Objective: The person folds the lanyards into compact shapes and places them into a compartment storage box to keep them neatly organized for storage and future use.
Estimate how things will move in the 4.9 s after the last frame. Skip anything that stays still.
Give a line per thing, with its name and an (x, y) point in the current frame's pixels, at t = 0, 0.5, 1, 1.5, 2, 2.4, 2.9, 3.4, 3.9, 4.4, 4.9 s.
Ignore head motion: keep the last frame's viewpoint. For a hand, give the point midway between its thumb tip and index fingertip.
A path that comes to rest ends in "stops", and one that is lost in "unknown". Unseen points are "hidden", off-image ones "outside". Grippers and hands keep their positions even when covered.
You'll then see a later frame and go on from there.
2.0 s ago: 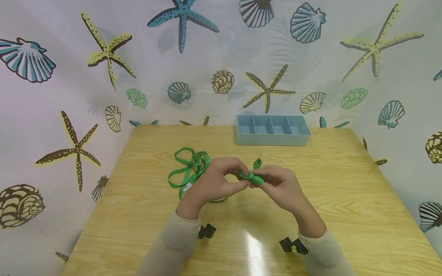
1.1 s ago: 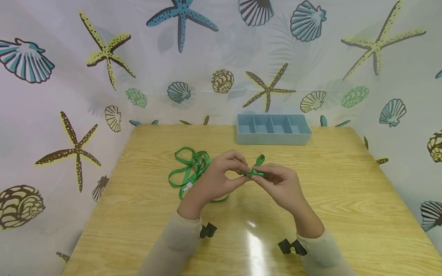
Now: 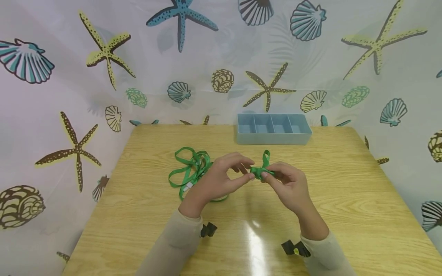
green lanyard tied in a bundle: (262, 171) (271, 170) (276, 171) (279, 173) (288, 169) (290, 170) (292, 174) (293, 177) (293, 176) (292, 165) (303, 130)
left hand: (254, 170) (250, 156) (245, 143) (246, 135) (248, 127) (248, 126) (248, 130) (246, 130) stops
right hand: (262, 173) (271, 174) (276, 175) (279, 177) (287, 173) (290, 174) (292, 176) (292, 180) (293, 178) (292, 167) (301, 133)

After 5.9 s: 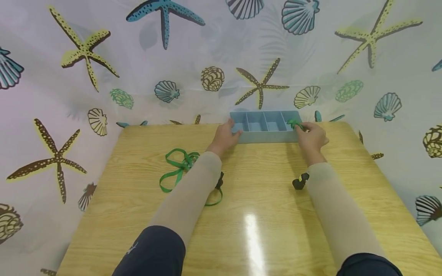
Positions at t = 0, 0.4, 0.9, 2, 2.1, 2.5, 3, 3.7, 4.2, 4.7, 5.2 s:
green lanyard with clip: (215, 195) (215, 195) (215, 195) (215, 195) (215, 195) (215, 195) (215, 195) (205, 187) (206, 188) (213, 185) (232, 184)
left hand: (237, 126) (238, 126) (238, 126) (239, 130) (236, 132) (225, 145) (211, 165) (204, 173) (206, 173) (216, 166) (233, 165)
right hand: (294, 125) (294, 122) (291, 124) (274, 146) (272, 147) (268, 154) (261, 160) (256, 162) (256, 165) (253, 167) (241, 166)

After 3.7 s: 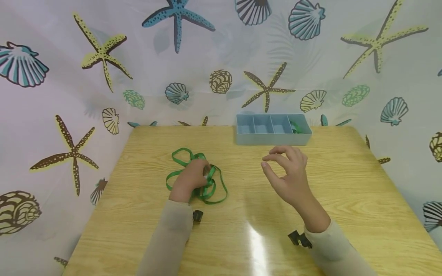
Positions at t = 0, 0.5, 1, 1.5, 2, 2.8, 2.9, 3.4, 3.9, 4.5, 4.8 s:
green lanyard with clip: (212, 184) (213, 185) (220, 180) (239, 178) (240, 185) (237, 183) (237, 183) (245, 191) (243, 193) (250, 195) (254, 197)
left hand: (210, 173) (212, 173) (222, 166) (239, 165) (246, 164) (245, 163) (244, 163) (244, 164) (243, 164) (240, 158) (238, 154)
right hand: (262, 162) (262, 164) (259, 166) (247, 166) (245, 160) (247, 164) (246, 164) (248, 164) (251, 167) (259, 167) (263, 168)

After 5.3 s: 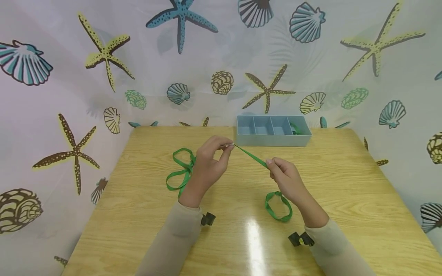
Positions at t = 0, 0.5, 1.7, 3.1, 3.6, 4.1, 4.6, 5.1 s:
green lanyard with clip: (274, 192) (274, 172) (265, 160) (248, 151) (250, 153) (232, 172) (208, 174) (222, 179)
left hand: (234, 145) (228, 140) (214, 133) (185, 126) (185, 127) (198, 129) (209, 132) (229, 142)
right hand: (271, 168) (276, 166) (283, 167) (306, 171) (313, 174) (302, 168) (287, 164) (260, 157)

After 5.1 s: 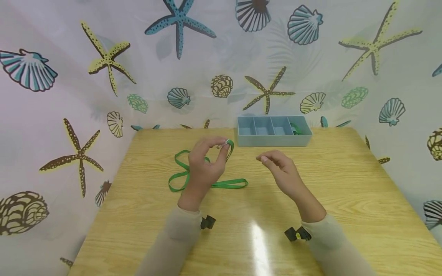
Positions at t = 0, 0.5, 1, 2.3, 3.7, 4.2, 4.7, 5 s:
green lanyard with clip: (222, 179) (233, 176) (238, 174) (252, 168) (269, 160) (267, 163) (262, 167) (259, 170)
left hand: (228, 144) (239, 150) (238, 150) (221, 144) (246, 171) (250, 178) (263, 176) (261, 173)
right hand: (259, 158) (245, 157) (244, 162) (257, 171) (272, 156) (271, 153) (264, 152) (262, 154)

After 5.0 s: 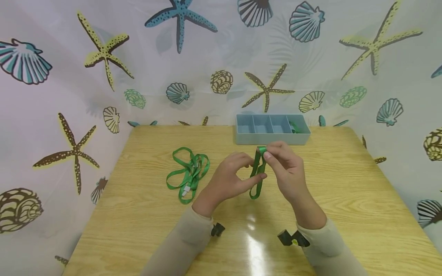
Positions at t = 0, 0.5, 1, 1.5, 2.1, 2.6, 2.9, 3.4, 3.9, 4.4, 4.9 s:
left hand: (260, 172) (258, 172) (258, 170) (256, 166) (252, 161) (255, 163) stops
right hand: (262, 153) (260, 153) (262, 156) (269, 161) (272, 168) (263, 163) (257, 164) (257, 165) (256, 167) (253, 168) (251, 172)

